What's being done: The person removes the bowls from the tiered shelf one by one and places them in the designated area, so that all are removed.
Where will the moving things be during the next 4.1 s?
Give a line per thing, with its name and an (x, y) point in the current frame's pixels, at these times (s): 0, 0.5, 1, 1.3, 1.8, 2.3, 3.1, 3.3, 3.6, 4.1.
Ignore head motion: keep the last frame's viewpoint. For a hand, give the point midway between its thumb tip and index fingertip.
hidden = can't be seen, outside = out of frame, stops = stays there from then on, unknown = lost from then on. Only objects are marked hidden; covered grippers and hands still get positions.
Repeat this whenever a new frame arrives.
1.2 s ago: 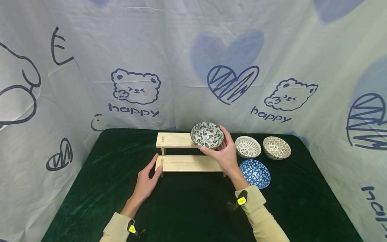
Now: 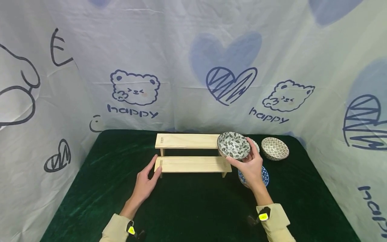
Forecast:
green leaf-patterned bowl: (233, 146) (243, 149) (255, 152) (262, 156) (269, 160) (277, 164) (284, 173) stops
right hand: (234, 146) (243, 150) (254, 152) (260, 155) (267, 159) (275, 163) (281, 171) (281, 172) stops

